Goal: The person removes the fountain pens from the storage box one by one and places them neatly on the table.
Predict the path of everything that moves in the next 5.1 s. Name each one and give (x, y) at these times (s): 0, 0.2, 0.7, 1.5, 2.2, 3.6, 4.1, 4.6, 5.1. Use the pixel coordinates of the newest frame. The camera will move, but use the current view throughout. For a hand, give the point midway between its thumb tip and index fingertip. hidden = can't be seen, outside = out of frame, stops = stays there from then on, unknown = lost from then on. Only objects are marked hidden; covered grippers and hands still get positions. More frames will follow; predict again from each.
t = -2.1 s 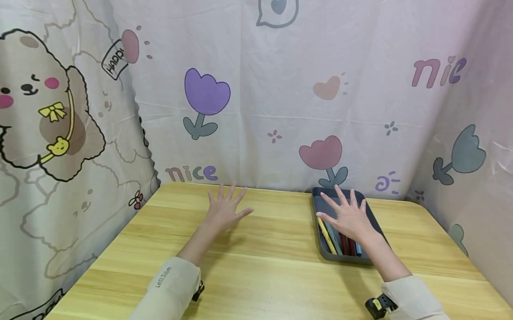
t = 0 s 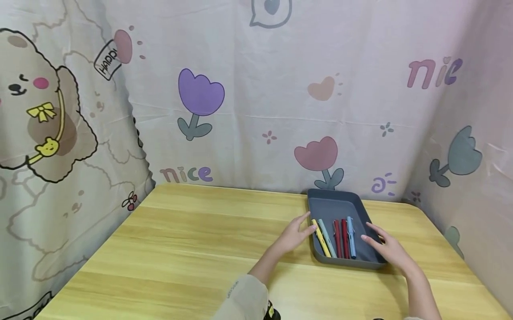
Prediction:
dark gray storage box: (342, 228) (342, 228) (343, 228) (337, 228) (330, 228) (310, 227) (305, 227) (297, 227) (291, 227)
light blue fountain pen: (351, 237) (351, 237) (352, 237) (347, 237) (339, 237) (319, 236) (314, 236) (306, 235) (300, 236)
red fountain pen: (345, 238) (345, 238) (346, 238) (341, 238) (333, 238) (313, 237) (307, 237) (300, 237) (294, 238)
left hand: (309, 220) (312, 225) (315, 231) (309, 232) (300, 232) (280, 232) (273, 232) (265, 232) (260, 232)
right hand: (364, 232) (363, 233) (364, 235) (359, 235) (350, 235) (330, 233) (323, 233) unknown

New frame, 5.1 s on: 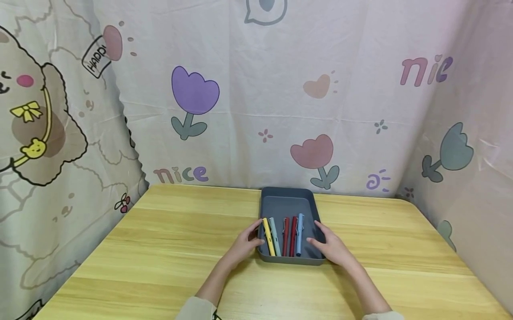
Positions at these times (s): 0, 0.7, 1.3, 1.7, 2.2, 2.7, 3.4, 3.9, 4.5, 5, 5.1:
dark gray storage box: (289, 226) (280, 226) (271, 225) (265, 225) (261, 225) (254, 226) (245, 226) (240, 226) (236, 225) stops
light blue fountain pen: (300, 235) (289, 235) (281, 234) (276, 234) (271, 235) (264, 235) (255, 235) (249, 235) stops
red fountain pen: (293, 236) (284, 236) (275, 236) (270, 236) (265, 236) (257, 236) (248, 237) (242, 236) (238, 236) stops
left hand: (258, 232) (246, 232) (236, 231) (232, 232) (226, 232) (218, 232) (208, 231) (202, 230) (198, 230) (200, 226) (202, 224)
right hand: (308, 232) (298, 232) (288, 231) unknown

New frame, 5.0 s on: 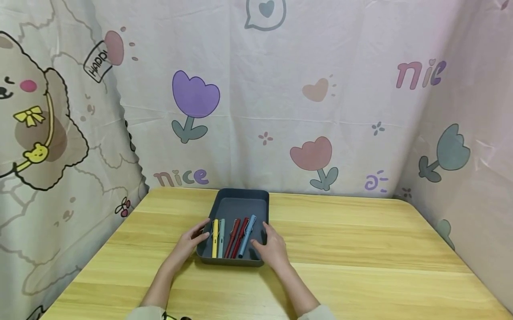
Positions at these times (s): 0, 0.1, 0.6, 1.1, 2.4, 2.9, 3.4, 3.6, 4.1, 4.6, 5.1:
light blue fountain pen: (247, 236) (247, 236) (247, 236) (247, 236) (244, 237) (243, 237) (243, 236) (243, 235) (245, 230) (256, 226) (273, 224)
right hand: (253, 233) (253, 233) (254, 232) (248, 221) (236, 236) (233, 237) (234, 235) (235, 234) (236, 229) (249, 224) (266, 223)

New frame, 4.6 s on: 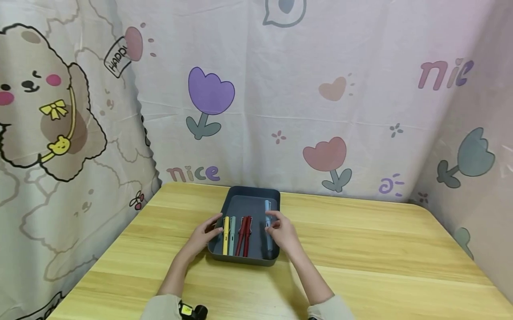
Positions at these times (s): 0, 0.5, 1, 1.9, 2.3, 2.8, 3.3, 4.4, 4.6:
light blue fountain pen: (269, 225) (286, 225) (294, 228) (296, 237) (295, 239) stops
right hand: (261, 223) (278, 223) (286, 227) (288, 235) stops

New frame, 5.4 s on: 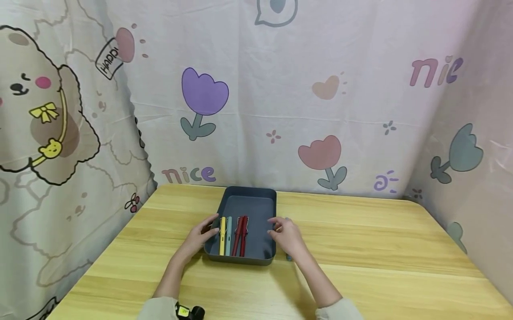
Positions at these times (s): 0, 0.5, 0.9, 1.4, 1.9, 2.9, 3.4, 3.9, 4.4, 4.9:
right hand: (263, 229) (246, 231) (239, 236) (234, 239) (234, 240) stops

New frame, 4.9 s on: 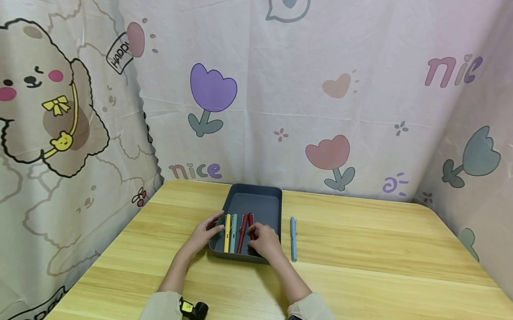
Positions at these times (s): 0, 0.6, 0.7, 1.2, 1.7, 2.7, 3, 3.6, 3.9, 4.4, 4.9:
red fountain pen: (252, 234) (253, 232) (253, 231) (254, 228) (256, 227) (279, 223) (289, 224) (300, 227) (305, 231) (306, 235) (307, 237)
right hand: (243, 240) (245, 237) (245, 236) (245, 234) (248, 232) (271, 228) (282, 228) (293, 231) (298, 236) (300, 240) (300, 242)

